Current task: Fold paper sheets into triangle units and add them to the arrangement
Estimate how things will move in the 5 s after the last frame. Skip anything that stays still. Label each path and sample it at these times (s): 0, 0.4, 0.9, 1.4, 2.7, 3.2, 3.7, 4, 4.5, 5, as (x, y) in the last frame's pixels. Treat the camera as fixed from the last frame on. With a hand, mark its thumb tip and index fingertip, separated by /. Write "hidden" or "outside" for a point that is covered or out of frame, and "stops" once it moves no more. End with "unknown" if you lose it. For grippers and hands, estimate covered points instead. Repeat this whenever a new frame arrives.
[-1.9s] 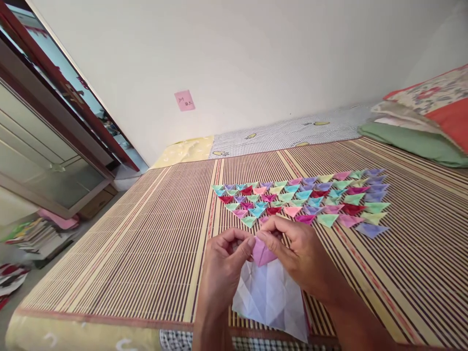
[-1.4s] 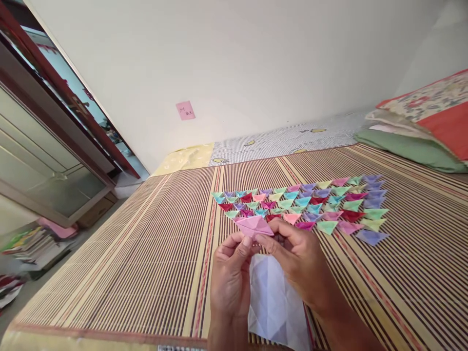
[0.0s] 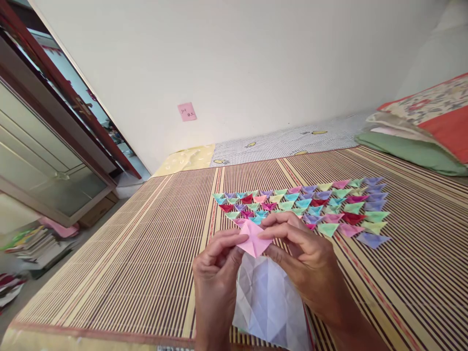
pink folded paper: (254, 239) (251, 236) (252, 233) (255, 236) (259, 244) (260, 250) (262, 246) (257, 250) (245, 243) (251, 239)
left hand: (246, 245)/(247, 241) (246, 245)/(248, 238) (246, 243)/(245, 227) (249, 239)/(249, 234) (255, 241)/(255, 241) (255, 242)/(249, 238) (267, 246)/(267, 254) (272, 250)/(269, 256) (250, 240)/(252, 245) (246, 237)/(252, 246)
right hand: (262, 242)/(257, 241) (262, 242)/(254, 242) (266, 238)/(263, 248) (261, 236)/(261, 250) (263, 234)/(262, 244) (259, 239)/(257, 249) (264, 232)/(265, 245) (259, 237)/(263, 254) (252, 240)/(261, 259) (261, 238)/(267, 256)

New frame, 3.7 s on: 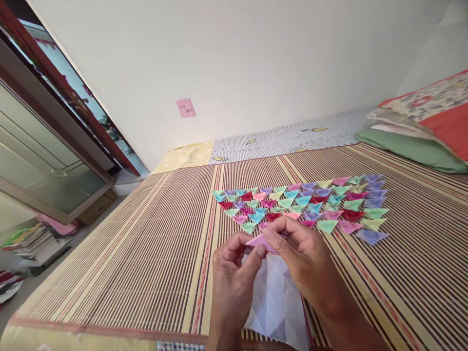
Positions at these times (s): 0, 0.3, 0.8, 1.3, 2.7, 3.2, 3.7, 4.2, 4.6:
pink folded paper: (262, 243) (256, 246) (244, 239) (251, 235) (266, 249) (256, 253) (252, 242) (252, 246) (256, 242)
left hand: (267, 243)/(266, 251) (272, 246)/(268, 252) (249, 236)/(252, 242) (246, 234)/(251, 242) (252, 238)/(259, 254) (271, 252)/(268, 259) (249, 237)/(249, 243) (247, 236)/(248, 248) (250, 236)/(251, 240)
right hand: (264, 228)/(265, 242) (258, 234)/(263, 250) (251, 236)/(261, 256) (261, 235)/(266, 252) (265, 233)/(273, 253) (258, 241)/(261, 253) (259, 240)/(264, 255) (256, 246)/(250, 240) (263, 240)/(249, 235)

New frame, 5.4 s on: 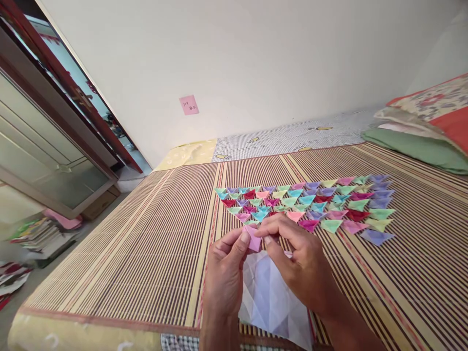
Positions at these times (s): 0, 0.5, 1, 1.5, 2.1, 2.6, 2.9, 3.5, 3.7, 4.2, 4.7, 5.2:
pink folded paper: (253, 239) (258, 242) (264, 239) (268, 242) (252, 240) (251, 241) (252, 241) (254, 240) (255, 240) (253, 239) (258, 248) (254, 233)
left hand: (254, 233)/(259, 228) (271, 240)/(258, 221) (275, 239)/(275, 258) (271, 241)/(266, 239) (248, 243)/(250, 236) (247, 238)/(249, 244) (251, 236)/(250, 244) (251, 235)/(243, 233) (252, 235)/(245, 228) (253, 235)/(256, 246) (259, 240)/(260, 251) (254, 237)/(252, 240)
right hand: (267, 234)/(258, 238) (263, 229)/(260, 239) (269, 227)/(268, 236) (267, 225)/(271, 242) (263, 244)/(256, 239) (259, 237)/(259, 251) (260, 238)/(260, 249) (259, 233)/(259, 238) (263, 232)/(262, 248) (256, 234)/(261, 253) (262, 245)/(270, 260) (259, 236)/(259, 243)

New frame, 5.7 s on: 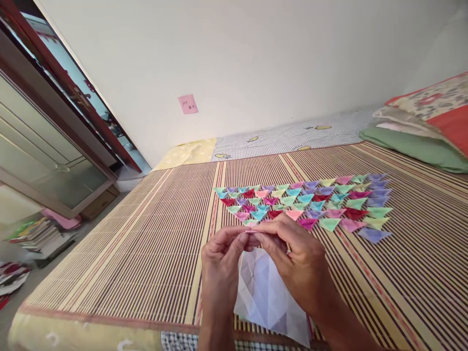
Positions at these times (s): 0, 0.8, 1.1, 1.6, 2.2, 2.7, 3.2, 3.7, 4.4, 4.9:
pink folded paper: (251, 231) (252, 228) (253, 231) (256, 237) (252, 233) (254, 235) (251, 234) (251, 235) (252, 238) (256, 245)
left hand: (248, 232)/(253, 232) (249, 237)/(252, 232) (254, 240)/(256, 235) (258, 246)/(256, 241) (249, 236)/(248, 237) (250, 234)/(249, 235) (251, 234)/(253, 241) (255, 232)/(255, 243) (250, 234)/(250, 237) (256, 241)/(254, 246)
right hand: (259, 233)/(252, 235) (265, 226)/(257, 225) (268, 230)/(256, 226) (268, 233)/(252, 232) (260, 237)/(259, 249) (265, 236)/(264, 241) (259, 234)/(257, 244) (261, 232)/(264, 253) (255, 239)/(252, 246) (258, 239)/(252, 243)

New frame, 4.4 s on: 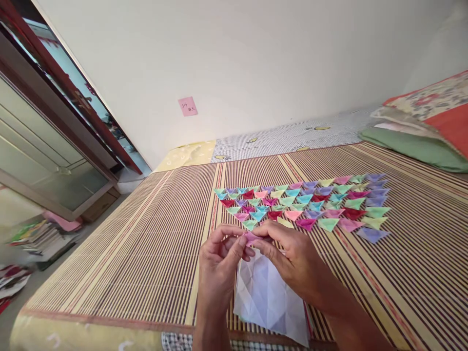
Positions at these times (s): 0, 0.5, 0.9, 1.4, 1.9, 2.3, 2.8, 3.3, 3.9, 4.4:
pink folded paper: (251, 238) (254, 246) (253, 241) (254, 241) (254, 237) (256, 234) (261, 235) (257, 239) stops
left hand: (249, 235)/(248, 238) (255, 241)/(253, 246) (253, 238)/(255, 241) (252, 238)/(254, 242) (252, 236)/(257, 242) (250, 235)/(258, 236) (258, 240)/(268, 239) (259, 237)/(261, 237) (253, 233)/(258, 236) (252, 236)/(257, 237)
right hand: (253, 239)/(250, 246) (256, 239)/(250, 243) (261, 232)/(256, 241) (266, 230)/(261, 239) (268, 227)/(264, 237) (260, 234)/(256, 237) (270, 227)/(267, 235) (264, 235)/(256, 238) (261, 234)/(257, 241) (264, 235)/(259, 242)

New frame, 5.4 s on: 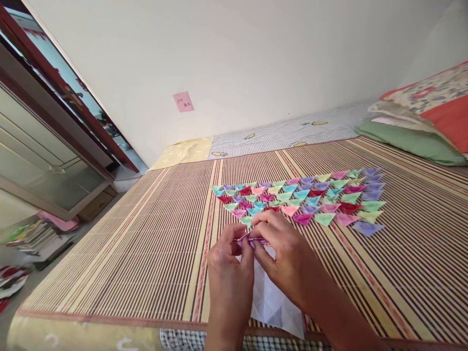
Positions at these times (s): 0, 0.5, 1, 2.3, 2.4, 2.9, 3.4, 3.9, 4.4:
left hand: (247, 236)/(251, 235) (246, 235)/(251, 233) (247, 233)/(256, 220) (243, 231)/(250, 232) (243, 232)/(251, 234) (244, 234)/(252, 235) (241, 232)/(250, 232) (236, 229)/(244, 227) (238, 224)/(250, 221)
right hand: (257, 236)/(252, 245) (254, 235)/(248, 244) (258, 231)/(250, 239) (264, 239)/(253, 246) (263, 242)/(251, 249) (251, 248)/(245, 253) (253, 239)/(250, 245) (257, 233)/(256, 242) (261, 230)/(260, 242)

